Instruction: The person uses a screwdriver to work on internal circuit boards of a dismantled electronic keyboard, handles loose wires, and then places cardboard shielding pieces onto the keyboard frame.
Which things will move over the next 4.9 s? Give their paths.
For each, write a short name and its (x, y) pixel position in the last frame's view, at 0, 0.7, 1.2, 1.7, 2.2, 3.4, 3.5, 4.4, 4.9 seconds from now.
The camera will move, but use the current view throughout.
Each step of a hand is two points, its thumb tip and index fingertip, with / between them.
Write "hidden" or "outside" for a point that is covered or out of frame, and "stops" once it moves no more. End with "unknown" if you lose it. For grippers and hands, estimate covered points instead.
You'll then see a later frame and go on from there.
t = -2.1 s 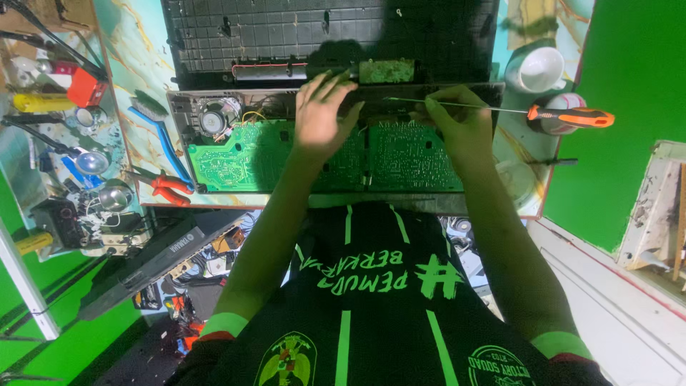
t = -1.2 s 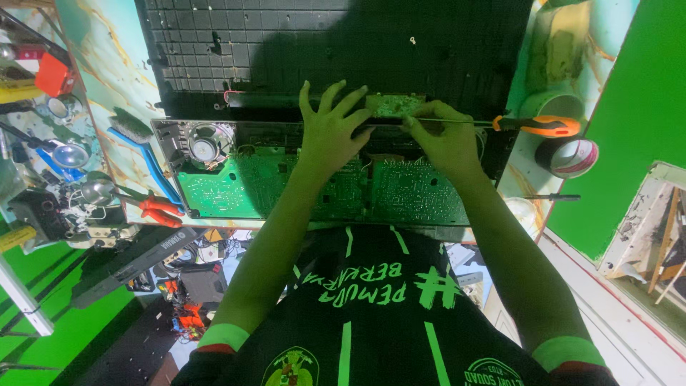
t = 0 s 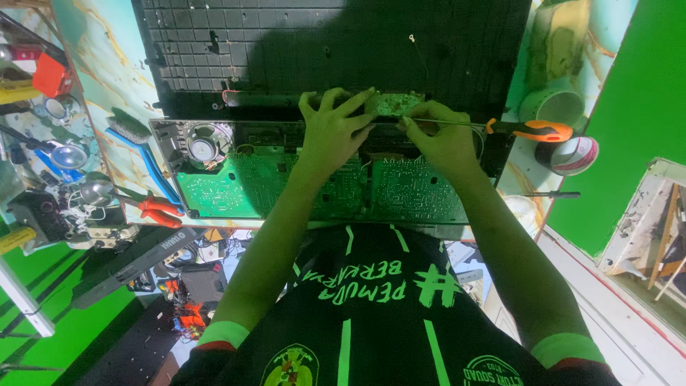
long screwdriver with orange and black handle: (486, 125) (467, 126) (399, 164) (401, 182) (391, 170) (393, 162) (394, 170) (391, 159) (386, 169)
left hand: (372, 130)/(373, 116) (371, 128)/(371, 109) (374, 148)/(372, 101) (393, 179)/(400, 166) (387, 165)/(400, 144) (390, 156)/(394, 135) (390, 155)/(398, 145) (396, 143)/(408, 127) (376, 151)/(396, 136)
right hand: (405, 122)/(405, 118) (398, 124)/(400, 117) (384, 146)/(382, 128) (379, 146)/(375, 132) (451, 154)/(441, 123) (389, 179)/(392, 163) (386, 178)/(395, 160) (401, 175)/(392, 150) (389, 191)/(378, 165)

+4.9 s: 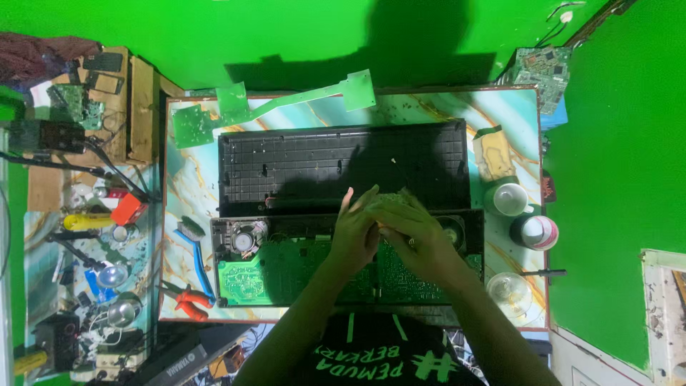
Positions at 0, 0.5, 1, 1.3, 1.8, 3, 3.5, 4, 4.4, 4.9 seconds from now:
long screwdriver with orange and black handle: (381, 226) (387, 211) (375, 215) (367, 211) (381, 204) (380, 219) (382, 228) (377, 220) (383, 218) (388, 219)
left hand: (375, 223)/(387, 209) (382, 215)/(383, 202) (377, 220)/(376, 204) (368, 214)/(372, 198) (383, 214)/(381, 194) (378, 220)/(383, 205) (379, 225)/(386, 211) (379, 219)/(376, 206) (378, 221)/(381, 203) (383, 221)/(389, 207)
right hand: (381, 231)/(372, 212) (387, 216)/(387, 202) (377, 221)/(371, 205) (371, 233)/(364, 202) (384, 210)/(379, 193) (372, 226)/(370, 206) (377, 231)/(371, 214) (375, 226)/(367, 205) (377, 223)/(379, 205) (386, 226)/(381, 215)

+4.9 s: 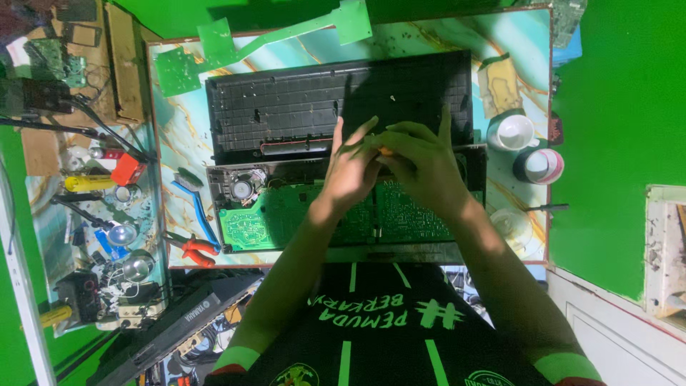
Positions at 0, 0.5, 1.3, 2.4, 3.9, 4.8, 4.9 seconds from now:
long screwdriver with orange and black handle: (386, 151) (390, 148) (382, 152) (372, 154) hidden (327, 136) (327, 125)
left hand: (381, 157)/(387, 140) (381, 158)/(387, 135) (379, 156)/(387, 142) (367, 160)/(379, 147) (384, 172)/(394, 161) (349, 134)/(355, 132) (333, 132)/(336, 127)
right hand: (383, 157)/(378, 145) (381, 154)/(385, 134) (384, 162)/(374, 139) (374, 160)/(366, 146) (380, 170)/(364, 144) (422, 142)/(427, 111) (423, 139)/(426, 122)

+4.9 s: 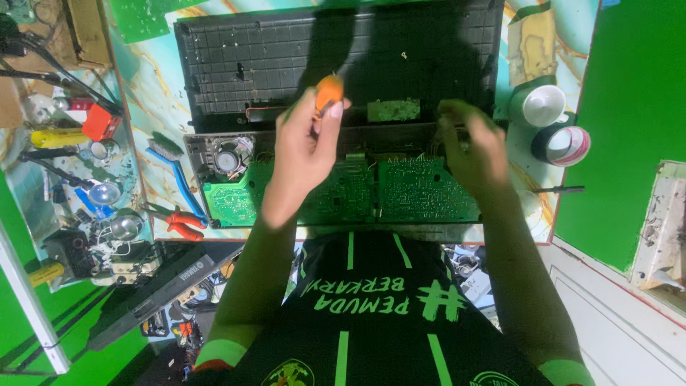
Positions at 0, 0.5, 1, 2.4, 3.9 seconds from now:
long screwdriver with orange and black handle: (326, 102) (353, 120) (353, 108) (406, 249) outside
left hand: (333, 112)/(337, 104) (363, 123)/(364, 103) (378, 121)/(359, 94) (343, 248)/(349, 236) (154, 384)/(150, 377)
right hand: (441, 119)/(446, 98) (402, 132)/(414, 102) (401, 131)/(410, 105) (393, 250)/(383, 241) (211, 383)/(200, 374)

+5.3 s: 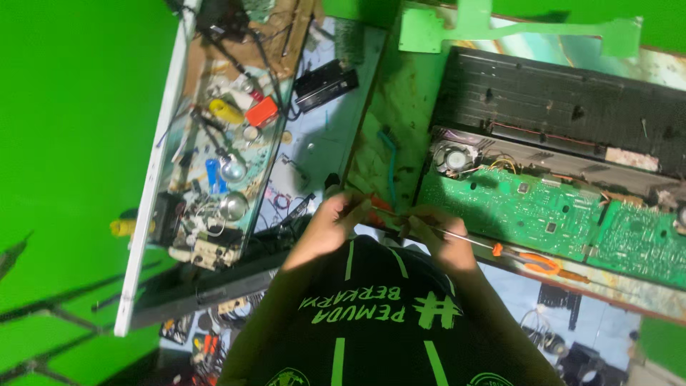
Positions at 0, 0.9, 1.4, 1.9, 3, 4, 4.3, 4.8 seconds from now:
long screwdriver with orange and black handle: (489, 247) (402, 217) (405, 199) (407, 148) (389, 137) (391, 121) (395, 114) (399, 126)
left hand: (367, 210)/(371, 214) (376, 123)/(378, 124) (392, 106)/(390, 107) (414, 60)/(419, 63) (415, 64)/(419, 74) (450, 53)/(452, 64) (453, 50)/(456, 59) (456, 49)/(458, 58)
right hand: (416, 223)/(409, 218) (384, 155)/(387, 152) (391, 133)/(398, 130) (415, 79)/(417, 79) (415, 77)/(417, 82) (436, 57)/(440, 65) (444, 50)/(446, 58) (444, 59)/(446, 68)

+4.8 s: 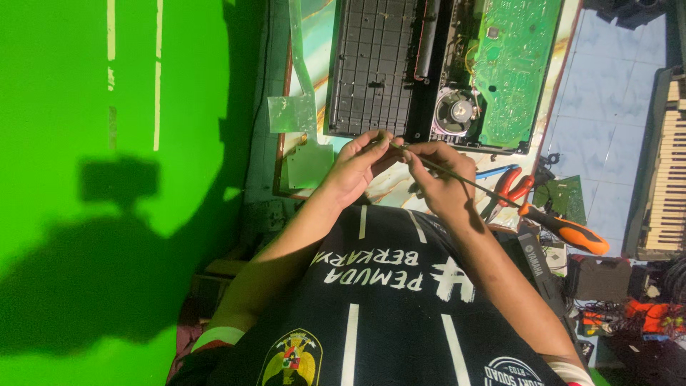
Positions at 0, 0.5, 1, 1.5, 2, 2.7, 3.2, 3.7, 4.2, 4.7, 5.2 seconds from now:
long screwdriver with orange and black handle: (512, 204) (512, 201) (533, 206) (552, 216) (593, 237) outside outside outside outside outside outside
left hand: (381, 144)/(388, 139) (382, 140)/(386, 135) (410, 144)/(414, 135) (416, 139)/(436, 142) (450, 167)/(462, 160) (515, 191)/(522, 183) (510, 174)/(512, 183) (576, 143)/(566, 134) (625, 60)/(611, 60) outside outside
right hand: (407, 158)/(409, 153) (409, 153)/(407, 147) (431, 155)/(430, 149) (453, 163)/(451, 156) (490, 176)/(490, 168) (613, 168)/(612, 162) (610, 137)/(609, 132) (670, 52)/(666, 48) outside outside outside

